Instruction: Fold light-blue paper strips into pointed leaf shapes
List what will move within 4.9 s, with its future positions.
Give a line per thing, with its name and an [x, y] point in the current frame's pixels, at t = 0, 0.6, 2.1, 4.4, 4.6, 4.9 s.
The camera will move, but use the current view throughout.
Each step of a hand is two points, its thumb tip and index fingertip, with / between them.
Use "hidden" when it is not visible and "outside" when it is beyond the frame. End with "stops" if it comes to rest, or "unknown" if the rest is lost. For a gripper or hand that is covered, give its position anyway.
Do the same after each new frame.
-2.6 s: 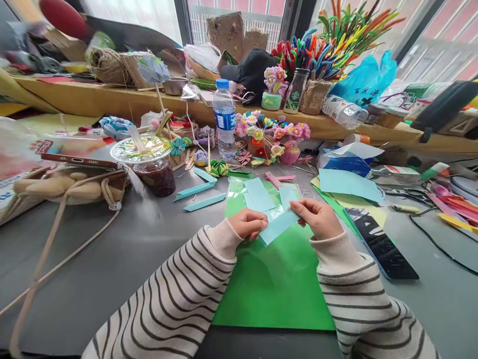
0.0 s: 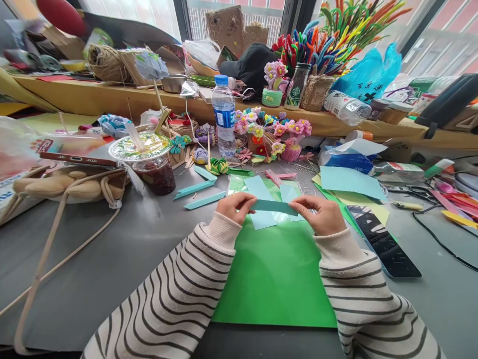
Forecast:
left hand: [258, 201]/[256, 204] [265, 210]/[265, 212] [258, 205]/[256, 207] unknown
right hand: [291, 204]/[290, 207] [284, 210]/[282, 211] [285, 209]/[281, 210] [283, 210]/[278, 212] stops

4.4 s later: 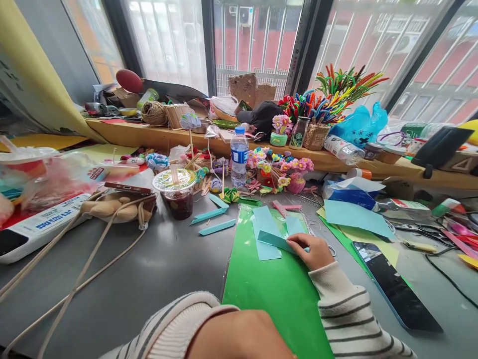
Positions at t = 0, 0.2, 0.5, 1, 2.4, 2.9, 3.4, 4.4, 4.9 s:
right hand: [290, 241]/[285, 242] [289, 241]/[285, 242] [289, 241]/[284, 242] [287, 241]/[283, 242] [285, 242]/[283, 245] [285, 242]/[283, 245] [284, 242]/[283, 245] [277, 241]/[274, 243] [289, 240]/[287, 241]

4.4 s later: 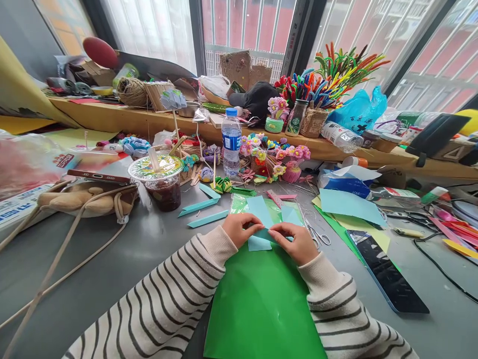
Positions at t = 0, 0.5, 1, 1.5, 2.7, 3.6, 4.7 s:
light-blue paper strip: [265, 233] [267, 229] [268, 226] [267, 224] [268, 223] [271, 235] [260, 234]
left hand: [264, 226]/[263, 229] [255, 220]/[255, 222] [253, 216]/[251, 219] [252, 214]/[249, 218] [253, 215]/[251, 217] [262, 227]/[258, 229] [263, 229]/[263, 228]
right hand: [272, 232]/[268, 234] [284, 230]/[282, 232] [286, 227]/[284, 229] [286, 226]/[286, 228] [287, 223]/[284, 223] [274, 233]/[272, 236] [270, 241]/[268, 243]

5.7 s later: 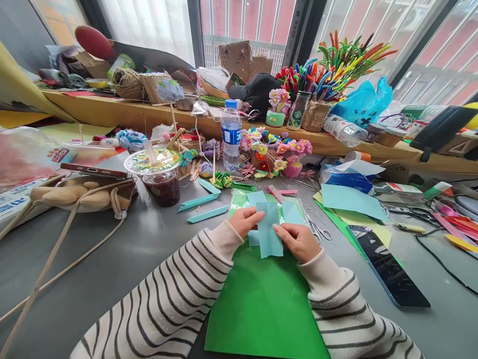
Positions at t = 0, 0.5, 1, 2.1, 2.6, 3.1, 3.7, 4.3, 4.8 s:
light-blue paper strip: [269, 229] [269, 242] [270, 243] [268, 247] stops
left hand: [271, 214]/[269, 218] [275, 222]/[269, 229] [275, 222]/[269, 230] [273, 217]/[262, 231] [272, 218]/[260, 230] [271, 221]/[263, 232] [271, 222]/[265, 232] [274, 223]/[266, 231] [274, 225]/[272, 231]
right hand: [274, 227]/[282, 243] [279, 222]/[278, 221] [279, 223]/[274, 219] [279, 230]/[269, 224] [278, 230]/[270, 226] [278, 231]/[271, 226] [278, 231]/[270, 228] [278, 230]/[268, 228] [281, 225]/[277, 220]

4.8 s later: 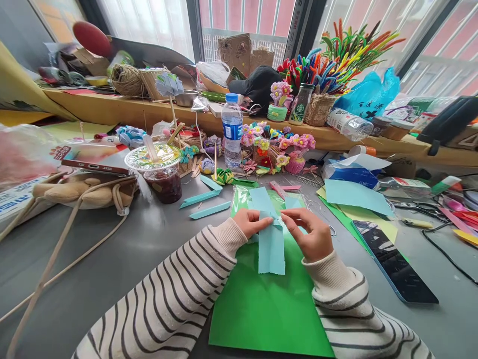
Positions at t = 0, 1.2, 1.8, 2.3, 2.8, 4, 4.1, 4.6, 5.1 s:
light-blue paper strip: [271, 244] [270, 248] [270, 248] [268, 253] [269, 256] [267, 247] [269, 246] [266, 258] [277, 219]
left hand: [277, 221]/[275, 227] [281, 228]/[278, 234] [281, 229]/[278, 235] [281, 233]/[267, 239] [283, 235]/[266, 239] [279, 222]/[271, 227] [279, 221]/[272, 226] [282, 234]/[271, 239] [263, 198]/[273, 218]
right hand: [284, 221]/[279, 216] [279, 223]/[277, 220] [278, 221]/[278, 225] [279, 224]/[281, 232] [278, 222]/[281, 231] [280, 220]/[282, 232] [280, 219]/[282, 231] [278, 223]/[282, 233] [295, 208]/[295, 218]

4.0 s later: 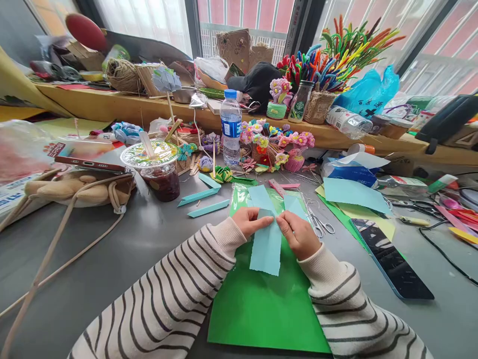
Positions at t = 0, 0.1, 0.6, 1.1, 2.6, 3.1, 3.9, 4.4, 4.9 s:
light-blue paper strip: [267, 245] [268, 244] [266, 256] [276, 217] [270, 200] [273, 201] stops
left hand: [278, 220]/[271, 225] [278, 219]/[271, 224] [282, 232]/[270, 237] [262, 196]/[272, 217] [273, 211]/[266, 213] [273, 213]/[265, 211] [274, 216]/[262, 207] [275, 221]/[265, 205] [277, 227]/[267, 208]
right hand: [279, 219]/[281, 230] [279, 218]/[281, 229] [277, 221]/[282, 231] [294, 207]/[294, 216] [281, 214]/[277, 225] [281, 222]/[280, 203] [277, 222]/[273, 219] [278, 217]/[279, 218] [276, 219]/[277, 218]

